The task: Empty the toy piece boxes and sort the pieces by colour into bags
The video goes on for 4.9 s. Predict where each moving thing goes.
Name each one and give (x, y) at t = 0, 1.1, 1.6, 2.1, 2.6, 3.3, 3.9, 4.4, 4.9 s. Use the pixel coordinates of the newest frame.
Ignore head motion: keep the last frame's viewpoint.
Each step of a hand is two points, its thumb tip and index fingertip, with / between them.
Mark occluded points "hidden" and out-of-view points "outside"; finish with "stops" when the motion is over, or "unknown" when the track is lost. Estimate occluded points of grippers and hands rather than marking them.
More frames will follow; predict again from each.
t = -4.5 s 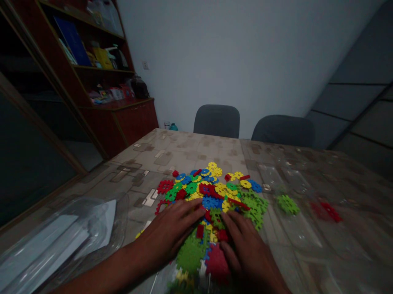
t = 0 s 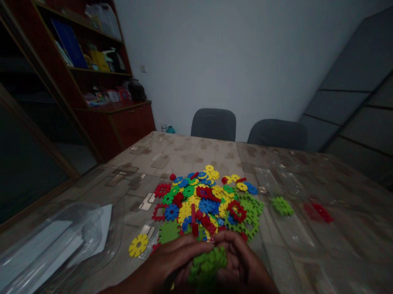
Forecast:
bunch of light green square pieces: (208, 265) (209, 261) (207, 263) (309, 209) (292, 228) stops
light green lattice square piece: (190, 248) (190, 248) (190, 248) (190, 248) (190, 248) (190, 248) (190, 248) (190, 248) (193, 256)
left hand: (197, 286)/(215, 250) (194, 292)/(211, 233) (193, 287)/(208, 234) (195, 265)/(209, 236) (188, 258)/(205, 235) (188, 256)/(206, 238) (179, 226)/(191, 209) (153, 251)/(176, 225) (161, 262)/(190, 241)
right hand: (218, 274)/(211, 246) (220, 268)/(215, 243) (216, 268)/(208, 246) (315, 209)/(306, 201) (301, 223)/(289, 220) (288, 221)/(284, 211) (262, 261)/(245, 248) (233, 256)/(225, 244) (221, 270)/(218, 252)

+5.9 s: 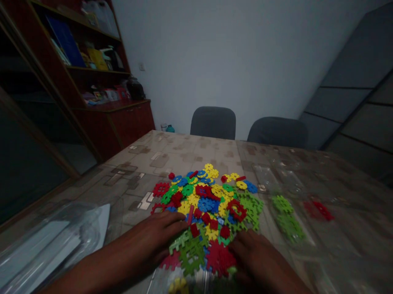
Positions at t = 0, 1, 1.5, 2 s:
bunch of red toy pieces: (220, 257) (217, 266) (219, 264) (226, 245)
left hand: (167, 246)/(195, 231) (190, 242)/(206, 234) (197, 239)/(207, 239) (203, 256)/(217, 228)
right hand: (240, 268)/(231, 257) (220, 271)/(216, 247) (223, 286)/(215, 251) (232, 261)/(217, 234)

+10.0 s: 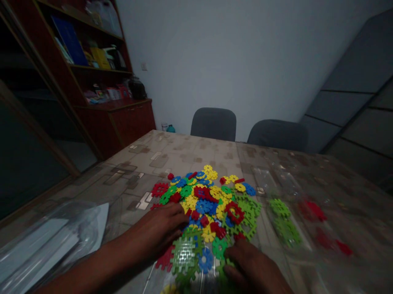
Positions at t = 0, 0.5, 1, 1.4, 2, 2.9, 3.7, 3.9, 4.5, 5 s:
bunch of blue gear pieces: hidden hidden hidden (179, 261) (179, 261) (179, 261) (170, 277) (172, 276) (196, 241) (194, 244)
left hand: (181, 230)/(188, 233) (183, 228)/(190, 221) (183, 208)/(196, 190) (187, 223)/(200, 200) (182, 242)/(193, 223) (182, 245)/(187, 230) (171, 280)/(184, 258) (172, 287)/(185, 259) outside/(181, 271) (176, 257)/(176, 257)
right hand: (231, 268)/(223, 259) (230, 256)/(217, 235) (214, 190)/(210, 184) (207, 207)/(197, 203) (217, 236)/(210, 224) (197, 264)/(190, 250) (202, 263)/(196, 252) (201, 265)/(195, 251) (208, 239)/(203, 219) (213, 235)/(205, 233)

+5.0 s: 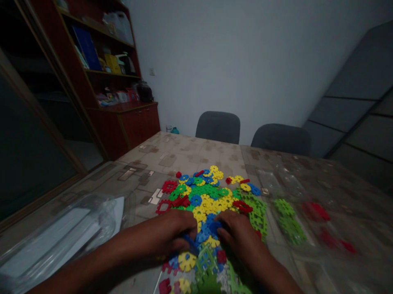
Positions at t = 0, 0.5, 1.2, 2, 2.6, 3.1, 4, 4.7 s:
bunch of blue gear pieces: (210, 229) (208, 232) (211, 235) (374, 293) outside hidden hidden hidden
left hand: (189, 246)/(189, 245) (187, 238)/(188, 234) (200, 236)/(195, 229) (192, 221)/(190, 223) (177, 238)/(193, 215) (182, 242)/(197, 223) (170, 236)/(184, 221) (174, 240)/(191, 220)
right hand: (222, 231)/(214, 228) (220, 235)/(215, 226) (214, 238)/(208, 233) (367, 281)/(364, 284) (267, 270)/(247, 254) (207, 239)/(202, 226) (209, 215)/(205, 203) (225, 204)/(218, 202)

